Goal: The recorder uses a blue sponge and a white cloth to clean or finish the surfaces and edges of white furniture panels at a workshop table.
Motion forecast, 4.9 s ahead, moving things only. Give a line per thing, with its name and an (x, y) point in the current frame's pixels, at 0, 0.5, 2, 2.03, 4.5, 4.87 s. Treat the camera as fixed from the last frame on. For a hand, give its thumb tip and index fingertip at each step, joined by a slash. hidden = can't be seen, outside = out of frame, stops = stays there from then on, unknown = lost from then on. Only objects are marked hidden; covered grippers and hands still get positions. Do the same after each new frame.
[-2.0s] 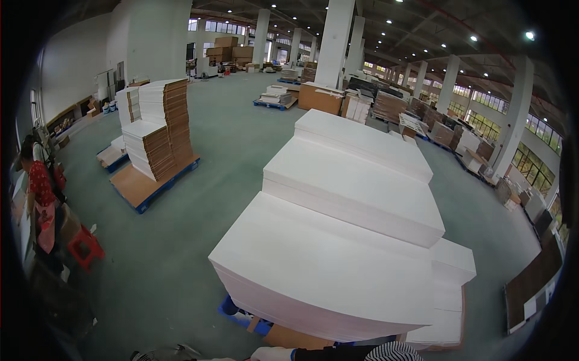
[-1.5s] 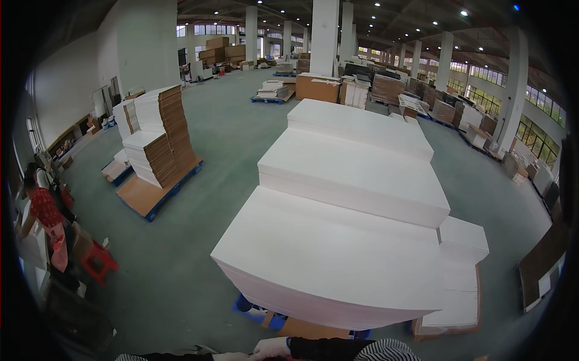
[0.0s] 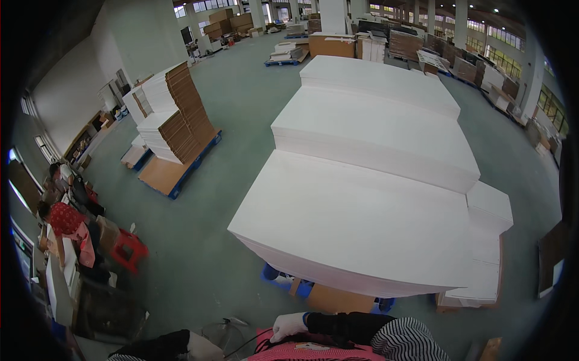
white rectangular furniture panel: (358, 221) (358, 221) (358, 221) (358, 221) (358, 221) (370, 227)
left hand: outside (228, 324)/(236, 325) (235, 195)/(241, 203) (237, 196)/(242, 202) (224, 201)/(229, 198) (246, 200)/(244, 206)
right hand: (269, 342)/(284, 340) (326, 297)/(328, 301) (467, 262)/(465, 275) (468, 263)/(465, 276) (468, 262)/(463, 273) (466, 269)/(461, 280)

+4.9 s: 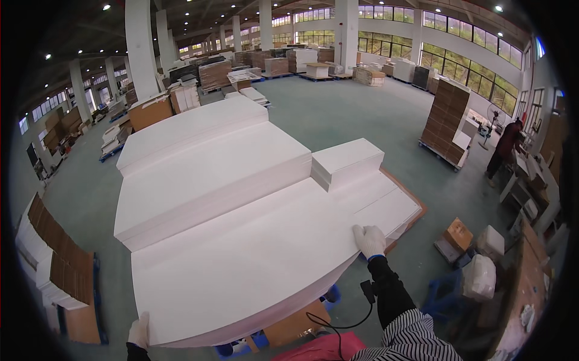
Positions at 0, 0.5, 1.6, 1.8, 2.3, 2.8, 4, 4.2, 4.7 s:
white rectangular furniture panel: (249, 264) (247, 277) outside outside hidden hidden hidden hidden hidden
left hand: (143, 315)/(148, 320) (133, 323)/(142, 328) unknown
right hand: (357, 226)/(363, 235) (360, 257)/(368, 263) (336, 258)/(338, 257) (320, 308)/(314, 297) unknown

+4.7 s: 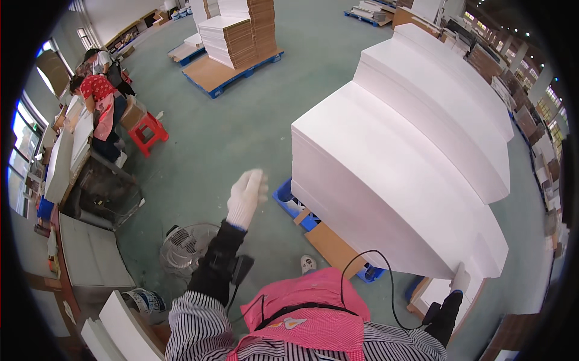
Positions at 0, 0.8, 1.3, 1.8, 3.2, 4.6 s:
white rectangular furniture panel: (403, 176) (390, 163) (384, 166) (375, 197) (202, 337) (181, 355)
left hand: (254, 172)/(259, 173) (307, 122)/(299, 129) (291, 111)/(289, 119) (273, 152)/(268, 160) outside outside
right hand: (464, 260)/(456, 273) (467, 274)/(458, 286) (441, 293)/(434, 304) (455, 279)/(450, 279) (244, 252)/(256, 238) (137, 335)/(134, 326)

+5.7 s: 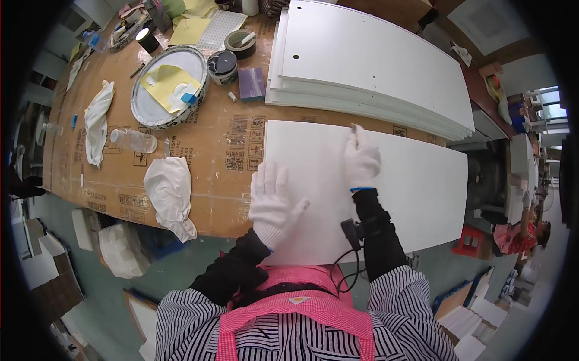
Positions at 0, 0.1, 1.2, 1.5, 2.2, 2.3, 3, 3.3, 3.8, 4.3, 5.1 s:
small metal scraper blade: (354, 128) (358, 124) (261, 121) (375, 124) (464, 155) (463, 152) (442, 146) (460, 151) (444, 273) (416, 142) (414, 146)
left hand: (301, 199)/(280, 170) (298, 206)/(274, 174) (293, 203)/(279, 175) (297, 208)/(275, 176) (279, 207)/(275, 176) (280, 205)/(276, 174) (262, 205)/(258, 177) (267, 200)/(261, 174) (278, 197)/(267, 171) (268, 200)/(265, 174) (274, 201)/(272, 174)
right hand: (348, 143)/(352, 131) (354, 136)/(359, 125) (269, 137)/(268, 122) (374, 135)/(378, 125) (454, 155)/(458, 150) (458, 154)/(460, 151) (448, 156)/(449, 149) (462, 154)/(462, 155) (448, 263)/(448, 264) (418, 151)/(419, 141) (414, 152)/(419, 145)

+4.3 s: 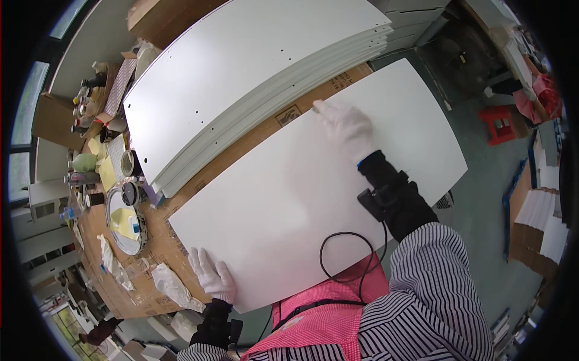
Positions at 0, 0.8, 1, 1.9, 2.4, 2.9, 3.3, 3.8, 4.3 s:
small metal scraper blade: (316, 109) (318, 116) (322, 112) (307, 123) (237, 172) (213, 226) (417, 165) (464, 150) (462, 156)
left hand: (218, 266)/(200, 251) (221, 264)/(203, 249) (221, 264)/(203, 249) (222, 263)/(204, 249) (226, 262)/(205, 248) (220, 260)/(189, 254) (220, 257)/(194, 247) (213, 256)/(190, 247) (209, 258)/(186, 248)
right hand: (325, 118)/(321, 104) (321, 124)/(325, 108) (321, 125)/(324, 108) (311, 131)/(314, 117) (248, 178)/(242, 158) (228, 230)/(224, 223) (412, 174)/(416, 166) (461, 156)/(464, 150) (465, 162)/(467, 153)

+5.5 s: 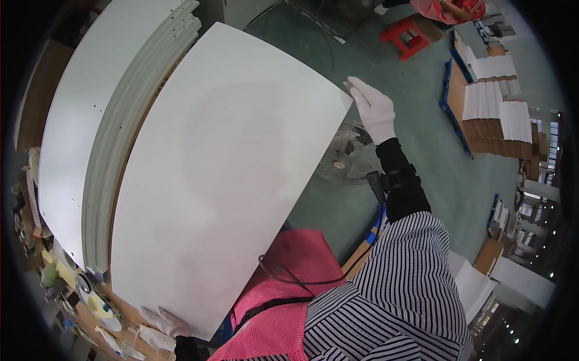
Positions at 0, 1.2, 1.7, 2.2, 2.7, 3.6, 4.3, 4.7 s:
small metal scraper blade: (347, 86) (324, 103) (294, 167) (294, 182) (274, 205) (232, 274) (217, 302) (211, 313)
left hand: (155, 318)/(140, 313) (150, 328)/(138, 315) (157, 301)/(139, 301) (156, 298)/(137, 296) (155, 298)/(137, 298) (157, 296)/(137, 295) (152, 299)/(138, 294) (152, 306)/(139, 303)
right hand: (356, 89)/(355, 79) (331, 122)/(327, 111) (302, 177)/(297, 165) (292, 192)/(292, 178) (273, 221)/(265, 212) (235, 283)/(230, 276) (216, 328)/(208, 327) (218, 315)/(211, 312)

